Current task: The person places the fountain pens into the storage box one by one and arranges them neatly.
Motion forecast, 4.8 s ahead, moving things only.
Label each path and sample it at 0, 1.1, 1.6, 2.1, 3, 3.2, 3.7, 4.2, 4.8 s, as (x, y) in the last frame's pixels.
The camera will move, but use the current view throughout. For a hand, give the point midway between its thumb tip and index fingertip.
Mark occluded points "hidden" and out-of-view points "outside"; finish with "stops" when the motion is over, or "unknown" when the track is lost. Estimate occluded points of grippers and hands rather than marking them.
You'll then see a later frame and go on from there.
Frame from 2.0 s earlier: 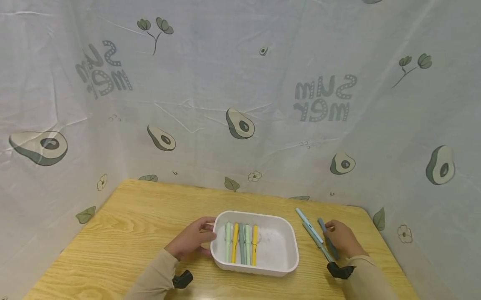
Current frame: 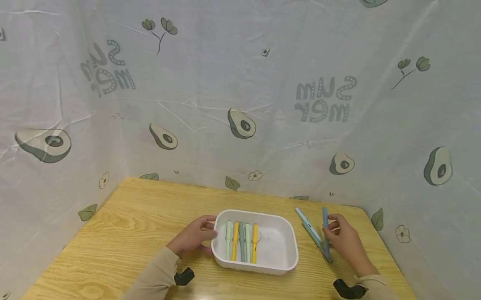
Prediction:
dark blue fountain pen: (326, 231) (307, 229) (306, 231) (305, 232) (293, 231) (284, 231) (271, 240) (266, 244) (264, 245)
right hand: (329, 224) (313, 214) (313, 215) (312, 216) (300, 216) (291, 215) (275, 223) (269, 230) (268, 233)

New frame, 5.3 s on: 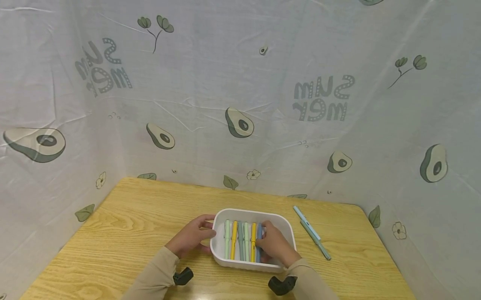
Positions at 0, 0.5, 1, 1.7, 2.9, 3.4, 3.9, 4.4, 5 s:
light blue fountain pen: (307, 223) (307, 223) (307, 223) (307, 223) (320, 223) (321, 223) (320, 221) (316, 219) (324, 230)
right hand: (263, 232) (266, 231) (301, 220) (321, 231) (334, 235) (333, 232) (327, 220) (321, 217) (328, 229)

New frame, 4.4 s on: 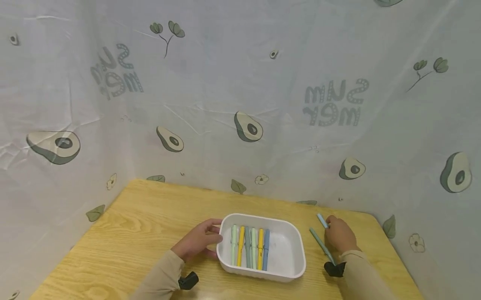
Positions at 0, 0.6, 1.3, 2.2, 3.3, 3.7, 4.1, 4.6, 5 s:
light blue fountain pen: (328, 229) (335, 240) (335, 242) (338, 235) (343, 225) (340, 226) (339, 229) (334, 231) (330, 231)
right hand: (332, 225) (339, 238) (338, 238) (342, 225) (349, 217) (346, 217) (348, 215) (341, 217) (337, 217)

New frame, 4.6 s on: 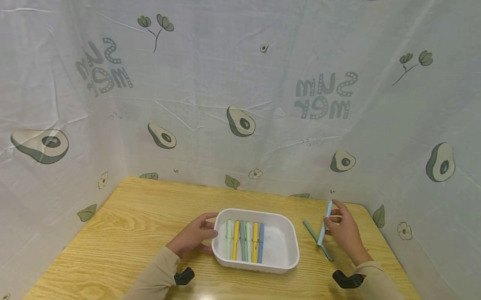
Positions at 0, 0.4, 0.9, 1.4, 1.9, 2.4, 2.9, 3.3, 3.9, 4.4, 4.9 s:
dark blue fountain pen: (261, 242) (261, 242) (261, 242) (261, 242) (261, 242) (261, 242) (261, 242) (261, 242) (253, 242) stops
light blue fountain pen: (325, 223) (322, 223) (312, 223) (284, 230) (270, 240) (268, 242) (269, 244) (266, 244) (257, 242) stops
right hand: (333, 209) (329, 209) (318, 207) (289, 214) (274, 225) (273, 229) (275, 230) (271, 234) (262, 232) (265, 232) (307, 219)

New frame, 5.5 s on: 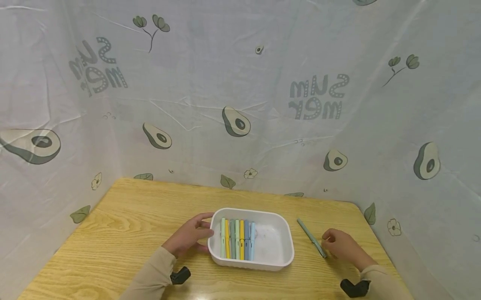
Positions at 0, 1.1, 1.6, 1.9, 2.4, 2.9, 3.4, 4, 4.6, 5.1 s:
right hand: (326, 240) (318, 237) (316, 243) (318, 242) (312, 238) (317, 230) (320, 217) (320, 220) stops

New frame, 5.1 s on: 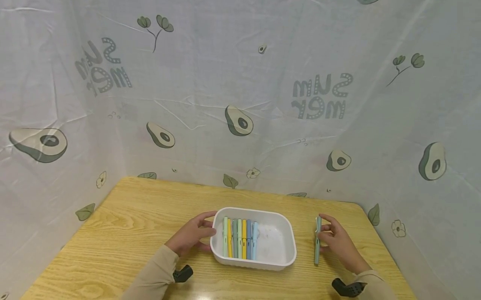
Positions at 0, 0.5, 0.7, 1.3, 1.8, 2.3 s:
gray-green fountain pen: (317, 240) (317, 238) (316, 236) (306, 223) (279, 225) hidden
right hand: (323, 223) (325, 221) (323, 218) (314, 205) (287, 208) unknown

